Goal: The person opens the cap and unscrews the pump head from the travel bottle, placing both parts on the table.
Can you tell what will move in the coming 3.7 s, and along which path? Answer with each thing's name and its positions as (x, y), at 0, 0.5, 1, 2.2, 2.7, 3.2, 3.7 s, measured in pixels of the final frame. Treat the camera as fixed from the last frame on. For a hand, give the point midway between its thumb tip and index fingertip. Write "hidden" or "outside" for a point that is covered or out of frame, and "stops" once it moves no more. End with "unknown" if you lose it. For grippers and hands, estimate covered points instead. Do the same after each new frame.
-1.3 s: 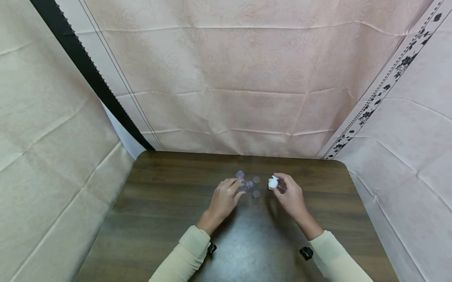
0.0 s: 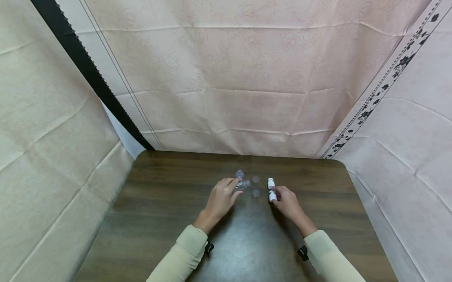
right hand: (271, 195) (272, 198) (272, 198) (274, 191) (277, 190) stops

